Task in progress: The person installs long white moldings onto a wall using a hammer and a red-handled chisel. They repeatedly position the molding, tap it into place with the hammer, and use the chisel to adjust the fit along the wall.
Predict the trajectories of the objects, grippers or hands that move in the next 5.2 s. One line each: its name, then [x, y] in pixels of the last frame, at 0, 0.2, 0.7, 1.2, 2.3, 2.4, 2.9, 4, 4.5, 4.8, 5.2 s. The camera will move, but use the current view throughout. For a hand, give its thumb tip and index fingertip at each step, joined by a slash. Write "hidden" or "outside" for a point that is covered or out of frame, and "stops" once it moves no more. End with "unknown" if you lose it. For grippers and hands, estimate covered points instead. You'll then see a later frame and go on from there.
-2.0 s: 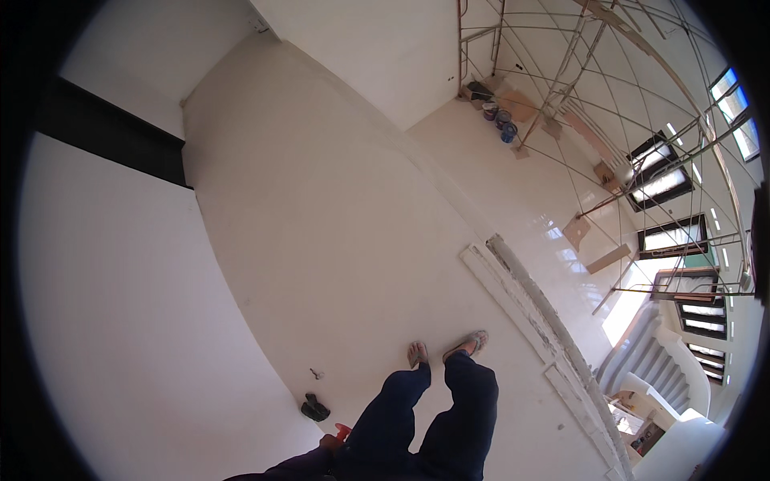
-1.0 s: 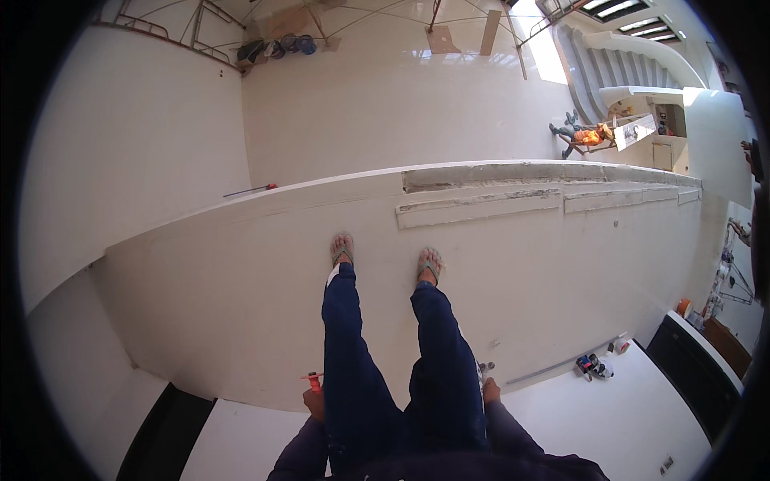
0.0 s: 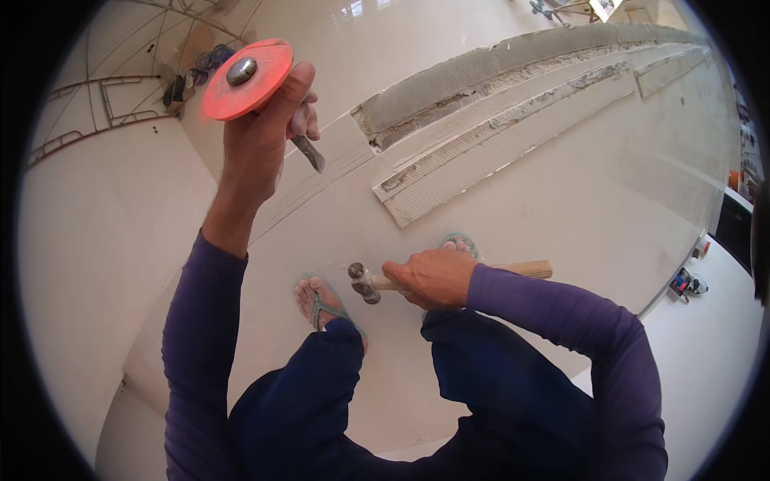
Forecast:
red-handled chisel: [267, 106] [346, 60] [394, 68] [402, 85] [419, 89] [423, 86] [422, 84] [429, 75] [425, 77] [426, 81] [434, 78]
wooden-handled ball-peen hammer: [433, 278] [475, 236] [523, 208] [558, 201] [525, 162] [531, 156] [561, 140] [563, 159] [584, 165] [600, 156] [583, 143]
left hand: [307, 72]/[309, 92] [385, 49]/[383, 54] [434, 76]/[423, 65] [435, 101]/[430, 81] [453, 103]/[455, 83] [452, 102]/[455, 82] [449, 102]/[452, 84] [463, 90]/[450, 86] [462, 89]/[456, 80] [458, 91]/[456, 93] [458, 92]/[455, 88]
right hand: [411, 290]/[407, 274] [450, 254]/[443, 239] [500, 200]/[512, 183] [540, 188]/[546, 165] [511, 120]/[526, 119] [503, 123]/[520, 119] [529, 95]/[541, 98] [553, 106]/[547, 125] [578, 110]/[571, 125] [612, 94]/[586, 96] [596, 76]/[577, 91]

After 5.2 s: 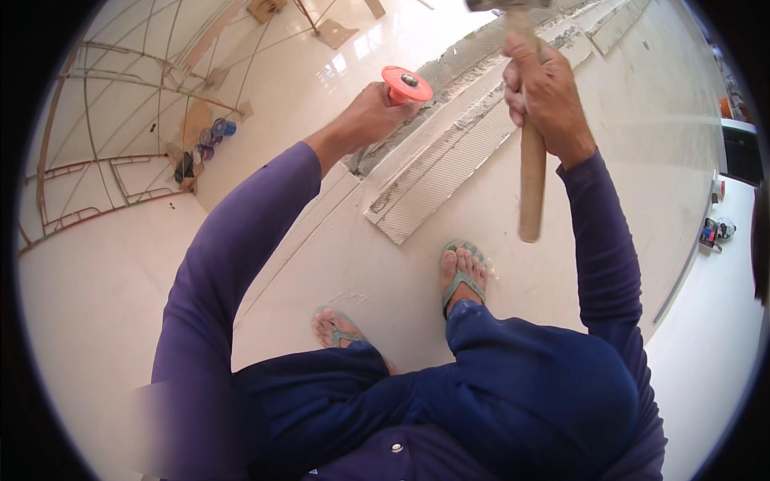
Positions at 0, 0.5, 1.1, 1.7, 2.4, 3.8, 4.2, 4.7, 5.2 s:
red-handled chisel: [393, 102] [400, 98] [396, 99] [393, 99] [397, 98] [393, 114] [398, 112] [391, 123] [391, 128]
wooden-handled ball-peen hammer: [531, 106] [508, 117] [524, 104] [497, 113] [508, 117] [538, 242] [534, 240] [523, 242] [523, 242]
left hand: [417, 107]/[415, 106] [421, 107]/[415, 109] [417, 108]/[409, 105] [413, 113]/[405, 112] [417, 113]/[409, 109] [382, 145]/[372, 134] [383, 143]/[372, 135] [317, 178]/[310, 180] [316, 178]/[310, 178]
right hand: [512, 37]/[508, 61] [473, 79]/[481, 97] [488, 54]/[498, 75] [447, 87]/[466, 100] [464, 91]/[480, 106] [523, 238]/[538, 228] [522, 231]/[530, 215] [397, 134]/[407, 110] [386, 141]/[406, 117]

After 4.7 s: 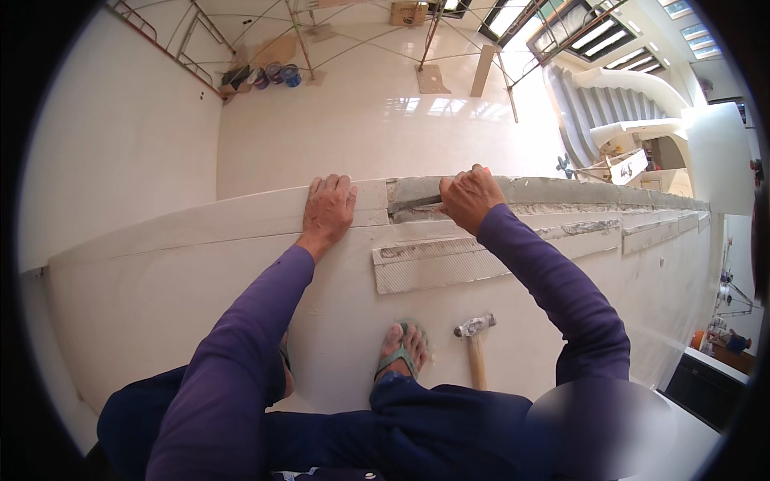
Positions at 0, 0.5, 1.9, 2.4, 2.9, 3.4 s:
red-handled chisel: [445, 197] [441, 201] [443, 204] [442, 204] [449, 214] [463, 303]
left hand: [355, 189]/[347, 185] [355, 188]/[348, 184] [335, 182]/[325, 179] [350, 233]/[334, 181] [353, 229]/[335, 183] [353, 227]/[333, 186]
right hand: [442, 209]/[464, 197] [429, 207]/[459, 202] [433, 208]/[458, 204] [429, 206]/[454, 200] [439, 221]/[465, 224] [457, 311]/[474, 300]

